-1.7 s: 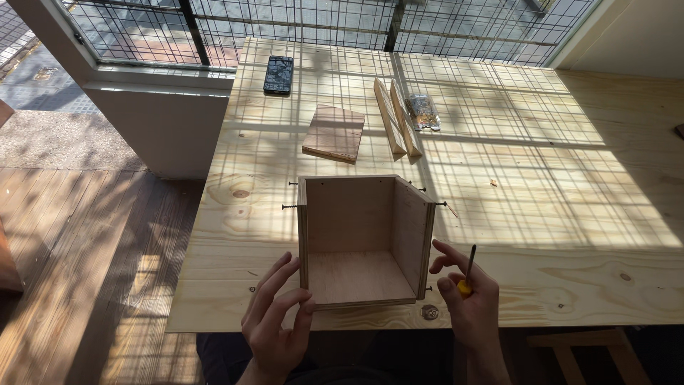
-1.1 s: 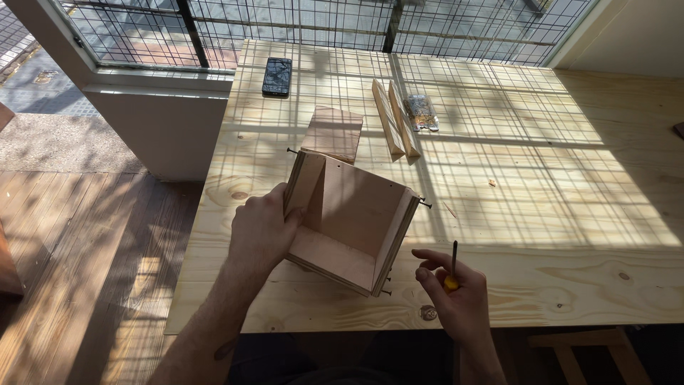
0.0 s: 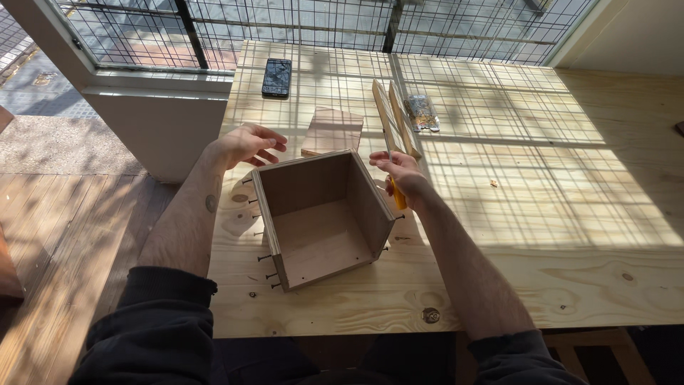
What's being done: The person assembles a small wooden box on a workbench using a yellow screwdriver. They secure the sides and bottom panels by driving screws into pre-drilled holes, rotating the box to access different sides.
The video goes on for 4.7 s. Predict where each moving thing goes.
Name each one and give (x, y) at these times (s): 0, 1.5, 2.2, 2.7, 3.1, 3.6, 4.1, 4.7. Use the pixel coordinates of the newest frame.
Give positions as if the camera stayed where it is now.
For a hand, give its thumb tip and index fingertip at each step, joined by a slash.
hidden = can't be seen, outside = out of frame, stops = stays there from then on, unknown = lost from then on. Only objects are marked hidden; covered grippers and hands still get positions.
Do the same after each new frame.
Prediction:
open plywood box with screws: (321, 220) (321, 220) (321, 220) (321, 220) (321, 220) (321, 220) (325, 197) (333, 170)
plywood panel: (333, 133) (361, 126) (337, 221) (334, 242) (333, 243) (329, 242) (342, 211) (346, 184)
yellow screwdriver: (393, 183) (457, 166) (458, 243) (453, 255) (474, 284) (438, 274) (410, 219) (432, 187)
left hand: (277, 141)/(288, 138) (339, 132)/(324, 121) (326, 220)/(309, 205) (330, 244)/(317, 230) (325, 242)/(312, 233) (317, 265)/(301, 237) (327, 212)/(301, 201) (333, 185)/(307, 169)
right hand: (379, 164)/(374, 160) (434, 150)/(427, 134) (443, 226)/(436, 221) (450, 255)/(446, 255) (515, 293)/(481, 290) (420, 297)/(418, 271) (386, 233)/(393, 228) (430, 204)/(416, 203)

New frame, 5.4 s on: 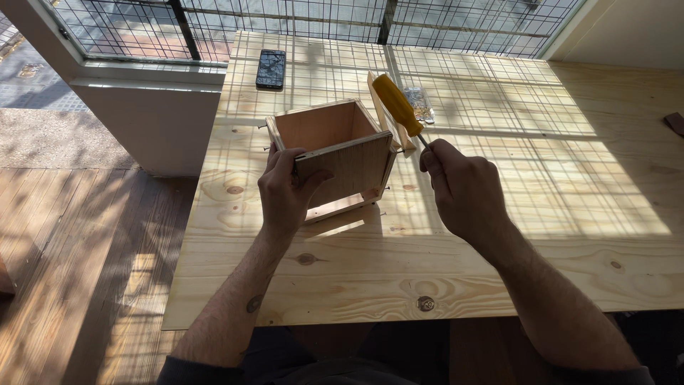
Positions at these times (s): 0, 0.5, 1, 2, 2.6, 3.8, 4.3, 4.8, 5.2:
plywood panel: (343, 172) (344, 174) (343, 176) (343, 180) (344, 181) (322, 181) stops
yellow screwdriver: (415, 130) (406, 142) (402, 155) (427, 122) (444, 127) (427, 195) (416, 215) stops
left hand: (330, 174)/(306, 157) (330, 176)/(307, 159) (332, 178)/(310, 161) (332, 184)/(314, 163) (330, 187)/(313, 165) (303, 181)/(296, 157) stops
right hand: (426, 159)/(424, 174) (425, 158)/(426, 182) (424, 159)/(424, 178) (419, 160)/(423, 181) (434, 154)/(421, 175) (420, 204)/(419, 185) (415, 220)/(405, 211) (414, 219)/(403, 211) (421, 221)/(411, 210)

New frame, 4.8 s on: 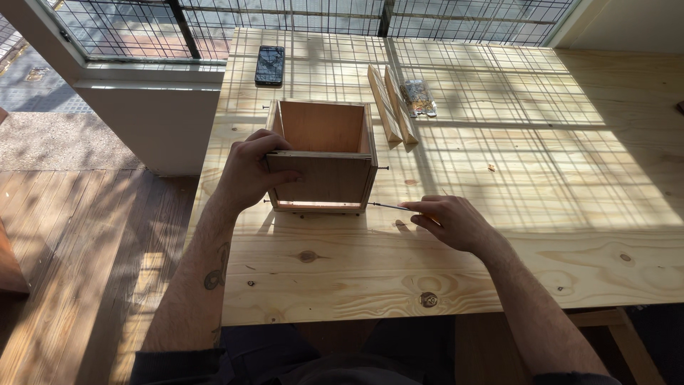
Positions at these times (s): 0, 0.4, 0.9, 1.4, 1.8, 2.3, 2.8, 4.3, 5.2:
open plywood box with screws: (323, 156) (324, 156) (323, 157) (340, 163) (347, 164) stops
plywood panel: (320, 179) (321, 179) (321, 179) (343, 188) (351, 187) stops
yellow screwdriver: (417, 212) (420, 209) (471, 191) (436, 218) (360, 259) (240, 228) (246, 233) (248, 229) (274, 216)
left hand: (301, 178)/(292, 154) (301, 179)/(292, 155) (302, 179)/(294, 154) (325, 188)/(315, 166) (327, 246)/(316, 207) (241, 229)/(246, 238) (243, 238)/(249, 229) (271, 221)/(274, 208) (295, 211)/(297, 224)
right hand: (415, 216)/(403, 207) (423, 218)/(412, 206) (452, 190)/(448, 188) (427, 217)/(422, 215) (354, 260)/(351, 264) (352, 206)/(362, 168) (350, 213)/(359, 155) stops

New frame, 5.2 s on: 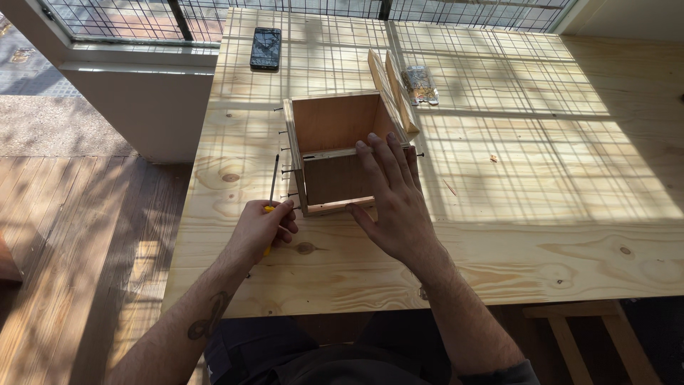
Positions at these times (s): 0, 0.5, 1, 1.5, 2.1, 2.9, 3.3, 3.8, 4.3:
yellow screwdriver: (270, 207) (261, 267) (328, 275) (411, 169) (431, 147) (400, 163) (435, 137) (414, 166) (455, 135)
left hand: (292, 202)/(295, 215) (250, 248)/(286, 252) (361, 311)/(370, 271) (336, 194)/(326, 142) (321, 165)/(328, 154) (324, 162)/(327, 155) stops
right hand: (346, 205)/(357, 145) (320, 275)/(317, 255) (357, 295)/(346, 328) (427, 219)/(426, 242) (448, 191)/(455, 221) (429, 196)/(453, 223) (449, 182)/(463, 212) (440, 194)/(463, 225) (456, 184)/(468, 220)

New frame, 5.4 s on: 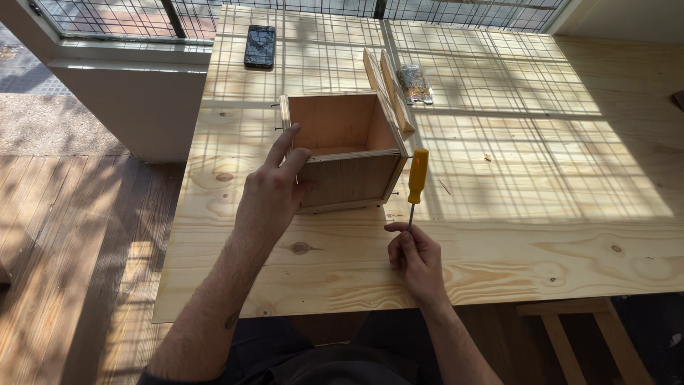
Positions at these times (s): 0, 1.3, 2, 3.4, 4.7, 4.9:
yellow screwdriver: (414, 201) (369, 133) (379, 143) (325, 142) (406, 119) (443, 148)
right hand: (404, 231)/(387, 231) (376, 102)/(376, 118) (374, 112)/(379, 131) (328, 108)/(326, 128) (463, 146)/(446, 136) (485, 185)/(474, 171)

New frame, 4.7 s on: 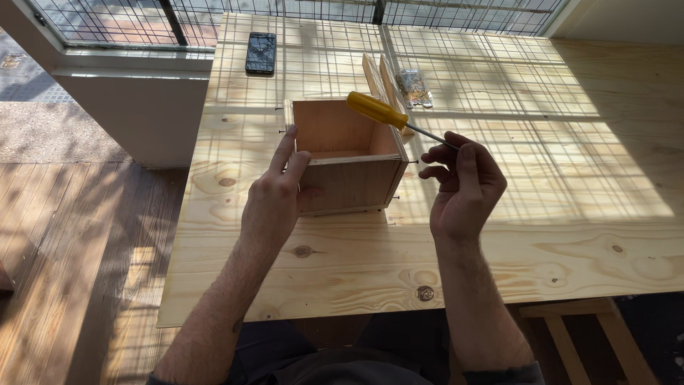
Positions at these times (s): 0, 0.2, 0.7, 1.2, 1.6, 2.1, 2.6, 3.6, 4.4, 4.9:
yellow screwdriver: (404, 123) (442, 151) (462, 188) (474, 212) (454, 213) (455, 212) (412, 207) (409, 216) (427, 216) (430, 203)
right hand: (461, 149)/(444, 139) (484, 187)/(473, 173) (464, 245)/(464, 218) (444, 243)/(442, 236) (428, 243)/(427, 239) (432, 243)/(428, 236) (419, 245)/(416, 230) (427, 243)/(419, 239) (450, 228)/(442, 221) (425, 192)/(418, 198)

